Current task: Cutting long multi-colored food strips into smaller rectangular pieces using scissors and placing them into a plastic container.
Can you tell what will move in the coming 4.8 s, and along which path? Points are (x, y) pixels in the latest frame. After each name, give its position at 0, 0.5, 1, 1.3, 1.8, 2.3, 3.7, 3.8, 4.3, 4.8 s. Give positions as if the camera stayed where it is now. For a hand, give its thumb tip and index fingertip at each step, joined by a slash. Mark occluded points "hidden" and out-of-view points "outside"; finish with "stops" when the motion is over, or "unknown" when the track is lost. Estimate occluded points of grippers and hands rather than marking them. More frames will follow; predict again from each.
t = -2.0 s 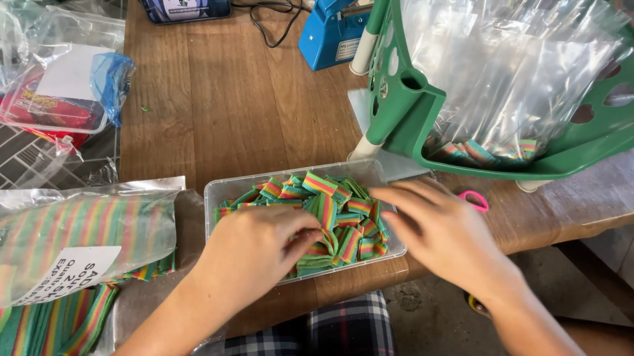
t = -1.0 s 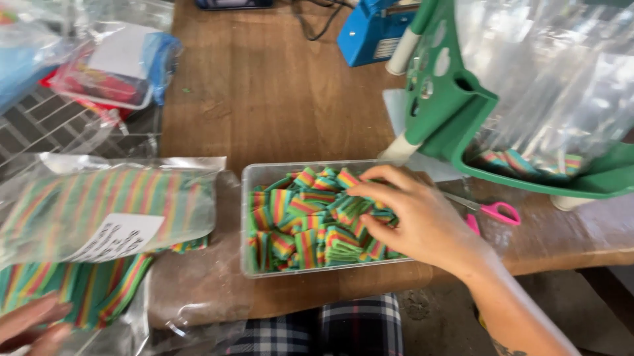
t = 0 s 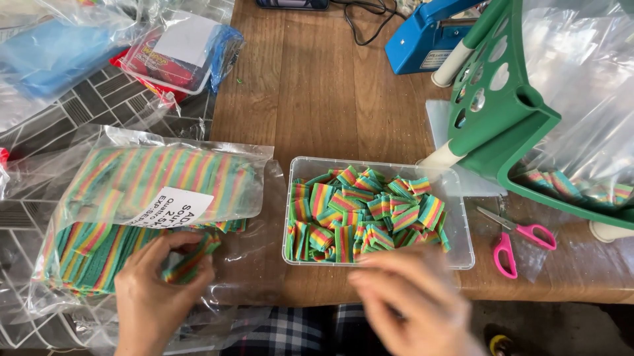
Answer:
small bunch of rainbow candy strips: (190, 260) (316, 301) (335, 317) (316, 303) (363, 315) (368, 316) (332, 331) (335, 333) (341, 329) (344, 327)
left hand: (206, 262)/(200, 240) (305, 312)/(307, 297) (313, 282)/(315, 282) (252, 247)/(262, 241) (358, 307)/(356, 304) (361, 317)/(360, 316) (112, 265)/(76, 232) (110, 273)/(75, 227) (120, 289)/(100, 239) (132, 282)/(159, 236)
right hand: (362, 280)/(355, 275) (322, 308)/(320, 290) (355, 345)/(349, 340) outside (366, 325)/(375, 320) (366, 317)/(379, 315) (340, 329)/(346, 333) (344, 325)/(349, 332) (349, 322)/(354, 329) (354, 325)/(360, 331)

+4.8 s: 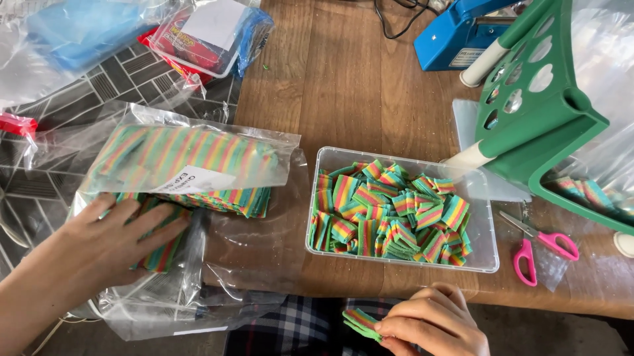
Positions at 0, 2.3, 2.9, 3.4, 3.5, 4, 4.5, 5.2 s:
small bunch of rainbow candy strips: (364, 323) hidden (345, 328) (340, 328) (341, 328) (344, 326) (390, 305) (387, 308)
fanned stack of rainbow candy strips: (149, 232) (227, 246) (231, 249) (231, 245) (233, 248) (247, 237) stops
left hand: (149, 261)/(179, 217) (198, 246)/(197, 227) (209, 225)/(203, 214) (211, 234)/(199, 214) (216, 232)/(210, 218) (274, 244)/(280, 226) (378, 295)/(386, 275) (379, 306)/(384, 298)

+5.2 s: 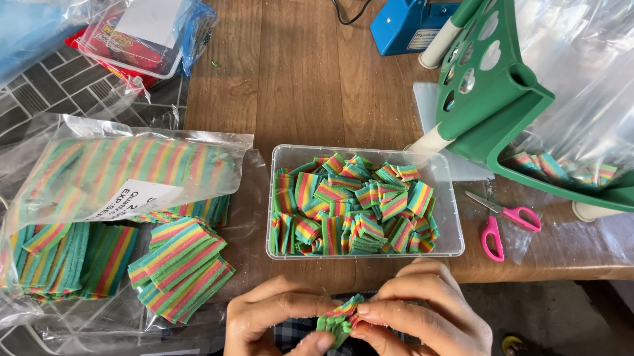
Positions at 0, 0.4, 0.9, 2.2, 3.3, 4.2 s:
small bunch of rainbow candy strips: (342, 320) (339, 323) (330, 322) (316, 319) (350, 327) (357, 331)
left hand: (332, 321)/(340, 309) (332, 319)/(336, 316) (319, 315)/(325, 312) (248, 271)/(255, 269) (339, 335)/(344, 318) (348, 336)/(354, 323)
right hand: (345, 319)/(363, 301) (343, 318)/(361, 300) (334, 324)/(352, 309) (414, 335)/(411, 353) (338, 342)/(367, 335) outside/(366, 333)

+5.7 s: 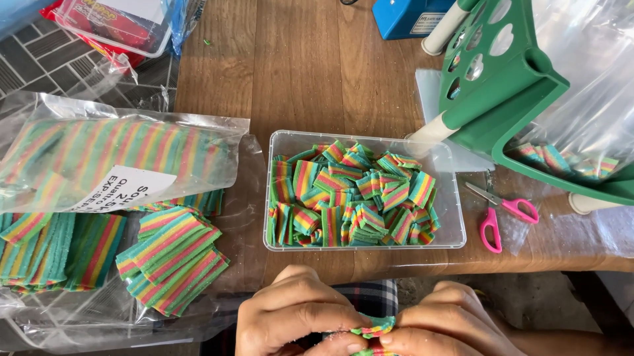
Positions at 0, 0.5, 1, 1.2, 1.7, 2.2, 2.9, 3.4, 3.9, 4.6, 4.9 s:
pink-handled scissors: (499, 211) (499, 211) (499, 211) (499, 211) (499, 211) (499, 211) (499, 211) (499, 211) (499, 211) (503, 221) (505, 231)
small bunch of rainbow candy strips: (373, 333) (376, 337) (366, 329) (338, 333) (369, 294) (374, 291) (419, 311) (434, 269) (384, 211) (372, 205) (370, 204)
single rainbow candy strip: hidden hidden hidden (314, 314) (97, 238) (85, 248) stops
left hand: (365, 342)/(369, 325) (359, 340)/(368, 325) (347, 316)/(352, 313) (300, 305)/(304, 301) (71, 228)/(61, 226) (379, 346)/(357, 230) outside/(406, 279) (418, 318)/(442, 303) (374, 246)/(396, 202) (353, 235)/(398, 185) (351, 234)/(397, 186)
right hand: (396, 355)/(377, 335) outside/(389, 327) (382, 334)/(382, 310) (375, 327)/(369, 340) (394, 315)/(407, 293) (409, 297)/(411, 274) (455, 329)/(450, 292) (445, 271)/(449, 251) (511, 240)/(527, 212) (503, 238)/(520, 223) (508, 253)/(520, 235)

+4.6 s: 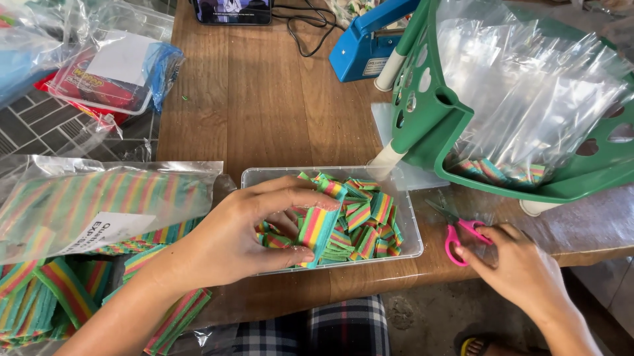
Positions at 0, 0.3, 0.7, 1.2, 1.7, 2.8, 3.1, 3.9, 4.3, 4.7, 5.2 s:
pink-handled scissors: (462, 232) (466, 242) (492, 272) (398, 297) (399, 291) (407, 284) (450, 281) (463, 232) stops
small bunch of rainbow candy strips: (319, 227) (318, 228) (334, 241) (358, 261) (358, 262) (354, 262) (372, 198) (348, 190) (337, 186) stops
left hand: (309, 256)/(338, 209) (308, 256)/(338, 210) (321, 276)/(354, 226) (344, 296)/(384, 253) (348, 293)/(389, 252) (340, 281)/(386, 240) (342, 228)/(364, 217) (337, 207)/(355, 182) (208, 253)/(215, 220) (158, 311)/(132, 276) (176, 290)/(128, 261)
right hand: (464, 248)/(479, 233) (472, 262)/(481, 244) (484, 317)/(481, 256) (407, 351)/(383, 282) (408, 343)/(386, 278) (403, 305)/(454, 295) (435, 306)/(467, 290) (431, 235)/(426, 220) (400, 242)/(396, 230) (377, 277)/(375, 265) (362, 296)/(359, 286)

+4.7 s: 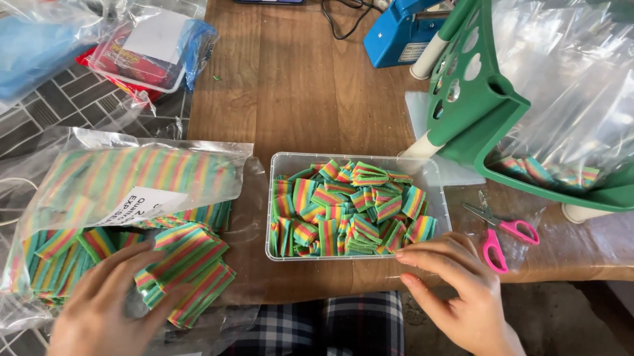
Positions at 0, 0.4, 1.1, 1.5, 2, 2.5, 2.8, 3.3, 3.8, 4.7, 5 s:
small bunch of rainbow candy strips: (183, 252) (185, 251) (185, 262) (197, 246) (332, 295) (332, 299) (331, 304) (342, 315) (349, 312) stops
left hand: (185, 284)/(163, 249) (202, 266)/(158, 235) (183, 269)/(170, 256) (211, 259)/(203, 265) (319, 298)/(329, 279) (331, 312)/(329, 288) (324, 301)/(330, 289) (340, 324)/(344, 300) (349, 323)/(353, 304) (353, 323)/(358, 306) (355, 325)/(359, 312)
right hand: (404, 272)/(403, 259) (388, 289)/(386, 279) (366, 294)/(364, 293) (323, 298)/(321, 283) (351, 290)/(368, 282) (349, 302)/(351, 298) (349, 311)/(353, 306) (359, 310)/(368, 304) (359, 309)/(372, 305) (363, 312)/(374, 311) (362, 313)/(374, 313)

